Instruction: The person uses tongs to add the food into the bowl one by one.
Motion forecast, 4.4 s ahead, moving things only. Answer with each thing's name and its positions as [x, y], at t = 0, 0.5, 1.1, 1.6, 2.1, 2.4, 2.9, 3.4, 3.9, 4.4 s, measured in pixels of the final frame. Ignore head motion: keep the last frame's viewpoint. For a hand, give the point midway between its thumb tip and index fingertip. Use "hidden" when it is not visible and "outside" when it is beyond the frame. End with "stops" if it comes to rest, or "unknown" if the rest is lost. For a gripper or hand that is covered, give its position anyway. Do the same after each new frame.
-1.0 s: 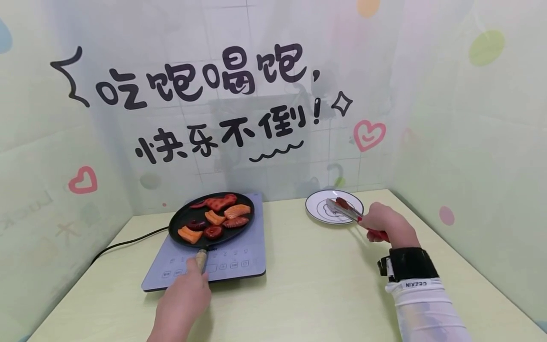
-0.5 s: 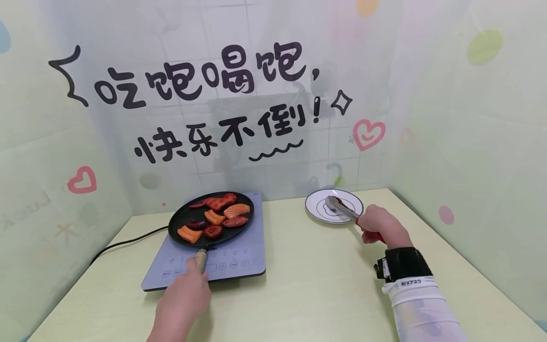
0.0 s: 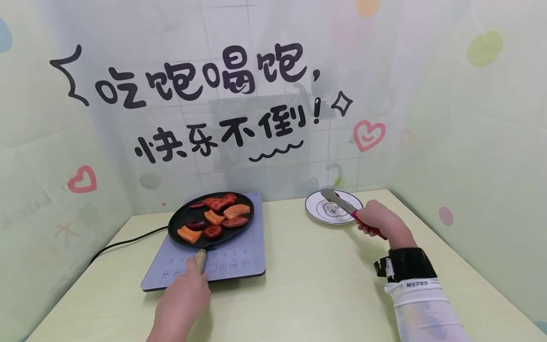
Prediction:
metal tongs with red handles: [352, 211] [324, 200] [268, 215] [227, 202] [219, 208] [217, 209] [223, 198] [233, 187] [309, 207] [367, 233]
dark red piece of meat: [315, 191] [288, 178] [240, 189] [199, 198] [192, 206] [191, 206] [197, 213] stops
right hand: [350, 222] [324, 212] [274, 228] [235, 211] [226, 215] [226, 216] [234, 212] [243, 202] [313, 227] [370, 252]

